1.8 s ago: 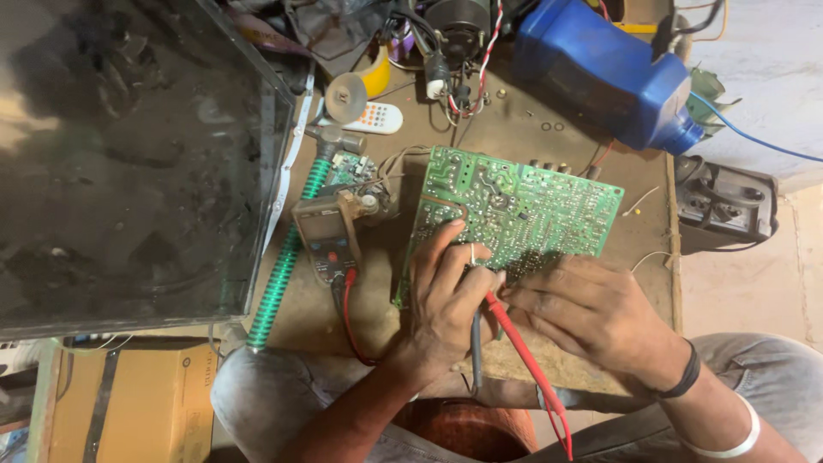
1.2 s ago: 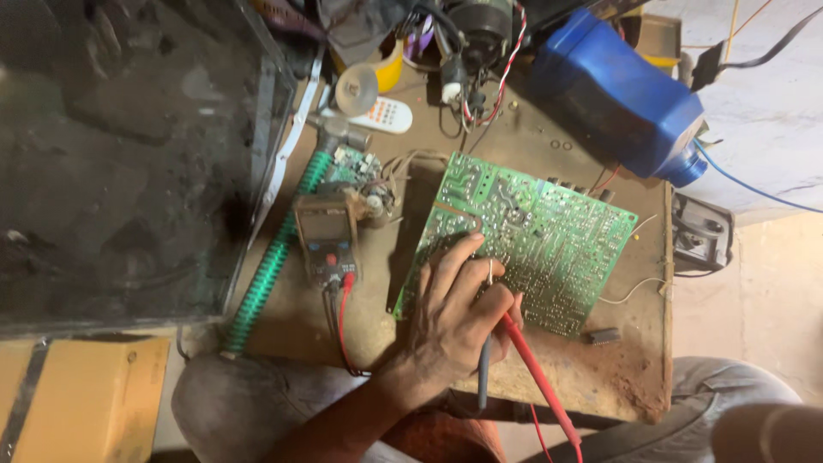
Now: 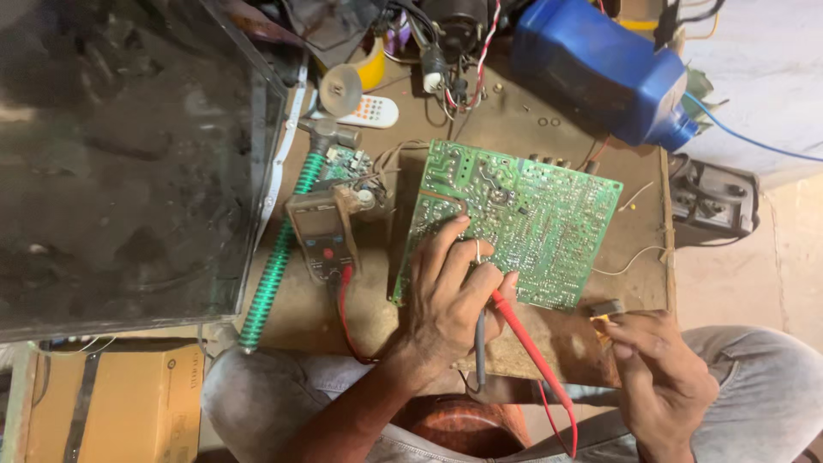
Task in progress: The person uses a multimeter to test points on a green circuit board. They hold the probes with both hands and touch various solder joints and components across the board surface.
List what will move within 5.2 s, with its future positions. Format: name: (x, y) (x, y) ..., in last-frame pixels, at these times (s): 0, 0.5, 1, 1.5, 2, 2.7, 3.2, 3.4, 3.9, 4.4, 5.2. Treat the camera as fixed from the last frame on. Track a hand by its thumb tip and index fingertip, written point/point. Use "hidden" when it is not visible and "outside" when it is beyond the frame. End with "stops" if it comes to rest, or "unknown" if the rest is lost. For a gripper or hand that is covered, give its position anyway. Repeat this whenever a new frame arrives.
red multimeter probe: (525, 338) (520, 332) (523, 333) (515, 342) (508, 357) (490, 361) (496, 367) (493, 368) (488, 361) (484, 362) (493, 375)
black multimeter probe: (480, 342) (478, 336) (478, 331) (475, 341) (467, 349) (456, 348) (459, 351) (458, 352) (462, 353) (459, 356) (458, 370)
small orange metal blade: (601, 327) (616, 300) (560, 304) (547, 296) (537, 294) (513, 285) (512, 284) (514, 279) (519, 285) (510, 282) (511, 288)
left hand: (512, 276)/(492, 280) (511, 275)/(489, 277) (519, 274)/(487, 275) (521, 289)/(490, 285) (524, 294)/(485, 293) (509, 290)/(492, 298) (512, 287)/(492, 296) (509, 289)/(486, 299) (511, 283)/(489, 295) (507, 276)/(483, 300) (504, 300)/(484, 310)
right hand: (622, 337)/(614, 327) (623, 286)/(626, 272) (569, 295)/(570, 296) (556, 295)/(555, 284) (534, 290)/(539, 283) (524, 294)/(524, 254) (523, 296)/(535, 243) (524, 289)/(541, 240) (520, 294)/(526, 250) (512, 297)/(511, 278) (520, 294)/(518, 279)

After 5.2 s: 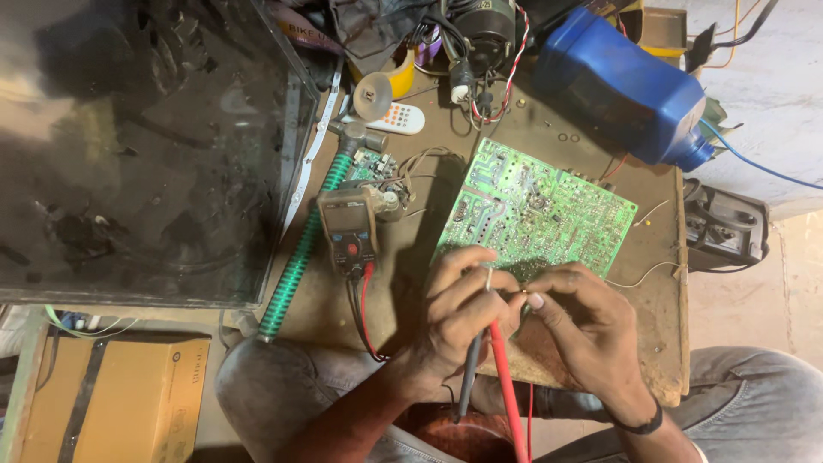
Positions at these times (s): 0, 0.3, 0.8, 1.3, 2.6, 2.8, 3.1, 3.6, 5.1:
red multimeter probe: (505, 378) (427, 311) (426, 296) (428, 297) (419, 289) (414, 290) stops
black multimeter probe: (471, 370) (416, 314) (419, 308) (420, 301) (408, 304) (402, 304) stops
small orange metal blade: (526, 295) hidden hidden hidden (536, 231) (530, 228) (525, 228) (532, 229) (573, 217)
left hand: (521, 305)/(500, 314) (455, 235)/(443, 222) (441, 228)/(445, 211) (440, 231)/(439, 212) (441, 228)/(445, 218) (438, 227)/(441, 221) stops
right hand: (533, 301)/(532, 287) (539, 293)/(537, 287) (585, 279)/(580, 276) (600, 258)/(595, 245) (545, 235)/(546, 224) (550, 242)/(543, 232) (540, 234)/(540, 224) (545, 238)/(547, 227) (582, 214)/(587, 215)

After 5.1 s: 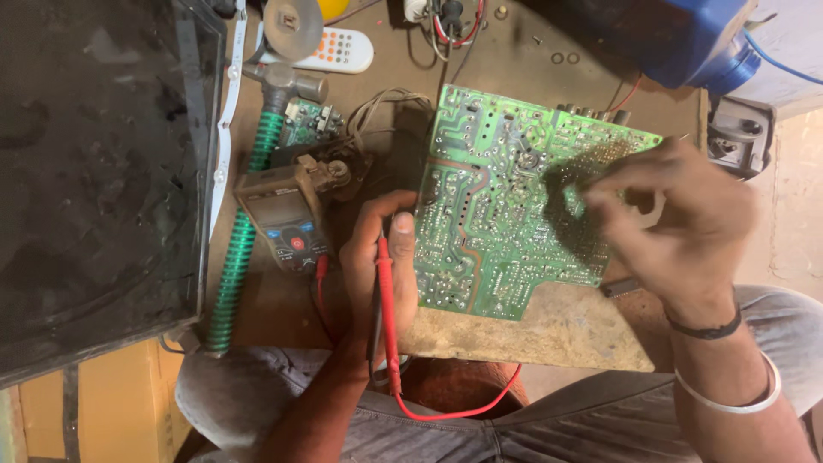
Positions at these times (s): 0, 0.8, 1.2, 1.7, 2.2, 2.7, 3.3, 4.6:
red multimeter probe: (387, 296) (386, 292) (387, 293) (390, 294) (389, 293) (384, 303) (431, 386) hidden
black multimeter probe: (375, 311) (376, 307) (376, 306) (377, 306) (378, 305) (375, 296) (456, 378) (449, 459)
small orange metal blade: (581, 188) (595, 180) (521, 205) (600, 166) (573, 193) (561, 207) (498, 315) hidden
left hand: (406, 217)/(413, 203) (405, 213)/(409, 203) (407, 215)/(409, 201) (409, 214)/(413, 202) (408, 215)/(412, 202) (399, 226)/(399, 216) (502, 317)/(478, 297) (510, 450)/(495, 406)
right hand: (593, 182)/(600, 184) (599, 194)/(596, 175) (536, 216)/(543, 205) (599, 182)/(612, 161) (580, 189)/(589, 182) (575, 214)/(578, 206) (513, 316)/(513, 301) (529, 420)/(525, 379)

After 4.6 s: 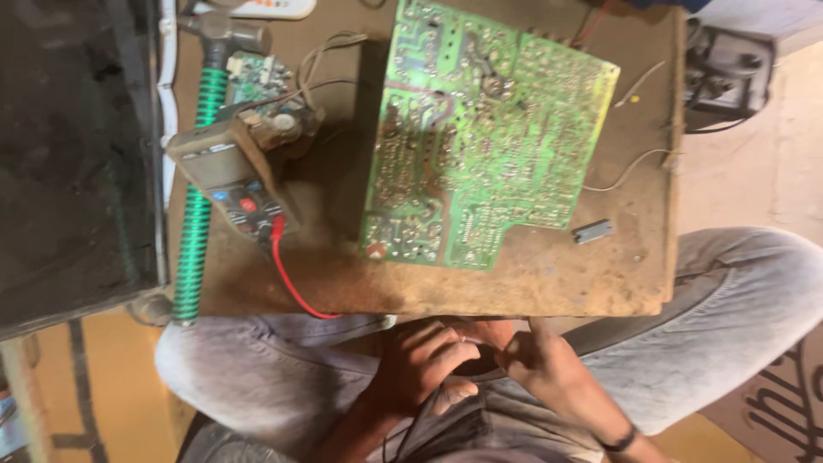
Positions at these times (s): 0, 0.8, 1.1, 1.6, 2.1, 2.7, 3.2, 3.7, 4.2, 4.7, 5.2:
red multimeter probe: hidden (485, 411) (503, 373) (661, 345) (519, 379) (522, 221) (480, 208) outside (465, 61) (460, 63) (457, 63)
black multimeter probe: (424, 406) (455, 414) (303, 412) (261, 454) (421, 406) (389, 320) (460, 257) (442, 31) (449, 71) (445, 67) (441, 66)
small orange metal blade: hidden hidden hidden hidden hidden hidden hidden (526, 111) (488, 139) (580, 127) (591, 118)
left hand: (483, 394)/(471, 354) (494, 408)/(491, 372) (352, 378)/(379, 400) (316, 433)/(400, 407) (496, 370)/(500, 340) (418, 203)/(393, 184) (509, 166)/(470, 57) outside (507, 43)/outside stops
right hand: (510, 367)/(506, 329) (521, 421)/(511, 410) (571, 387)/(553, 373) (691, 391)/(681, 374) (604, 454)/(578, 419) (555, 280)/(567, 265) (486, 254)/(488, 229) (539, 123)/(549, 102) (508, 152)/(499, 132) (597, 137)/(593, 131) (603, 125)/(602, 121)

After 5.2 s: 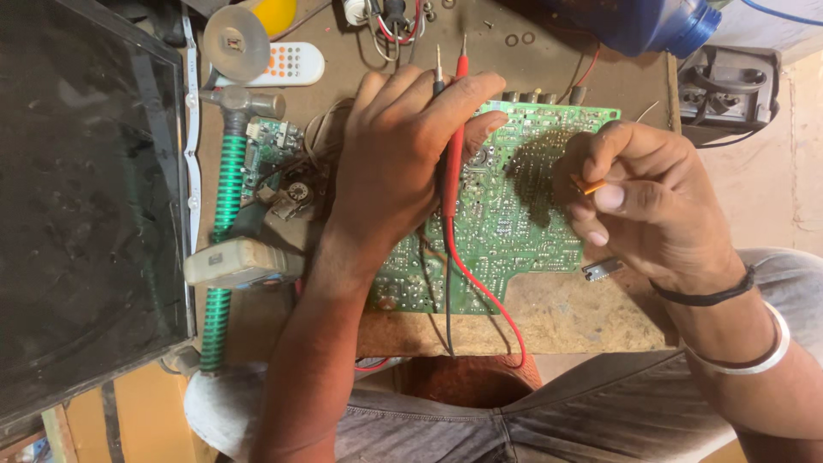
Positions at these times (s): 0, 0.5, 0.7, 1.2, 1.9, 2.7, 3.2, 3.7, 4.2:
green circuit board: (491, 201) (486, 201) (479, 204) stops
black multimeter probe: (440, 148) (447, 159) (445, 165) (452, 170) stops
small orange metal blade: (590, 186) (515, 205) (500, 198) (479, 206) (484, 201) (488, 209) (488, 209) (494, 213) (482, 231)
right hand: (602, 194)/(601, 189) (522, 214)/(529, 194) (514, 200)/(516, 183) (490, 208)/(493, 197) (503, 213)/(499, 200) (504, 218)/(493, 200) (503, 219)/(499, 206) (504, 221)/(504, 213) (496, 234)/(495, 226)

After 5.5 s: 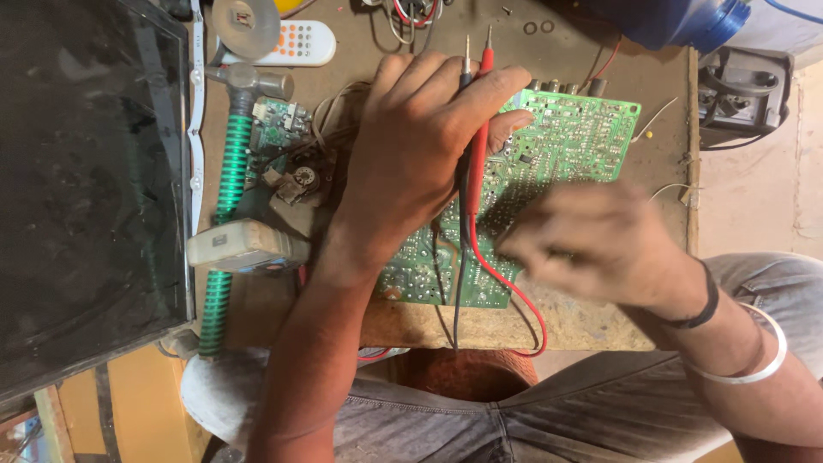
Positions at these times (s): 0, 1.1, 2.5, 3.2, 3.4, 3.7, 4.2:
small orange metal blade: hidden (545, 159) (531, 202) (510, 131) (508, 141) (509, 152) (514, 143)
left hand: (526, 121)/(519, 74) (526, 123)/(520, 75) (524, 124)/(513, 80) (509, 105)/(515, 59) (514, 108)/(506, 59) (520, 117)/(515, 64) (521, 117)/(515, 68)
right hand: (518, 247)/(521, 245) (565, 169)/(564, 154) (547, 201)/(546, 189) (525, 134)/(538, 120) (521, 142)/(524, 131) (526, 150)/(526, 141) (528, 147)/(527, 138)

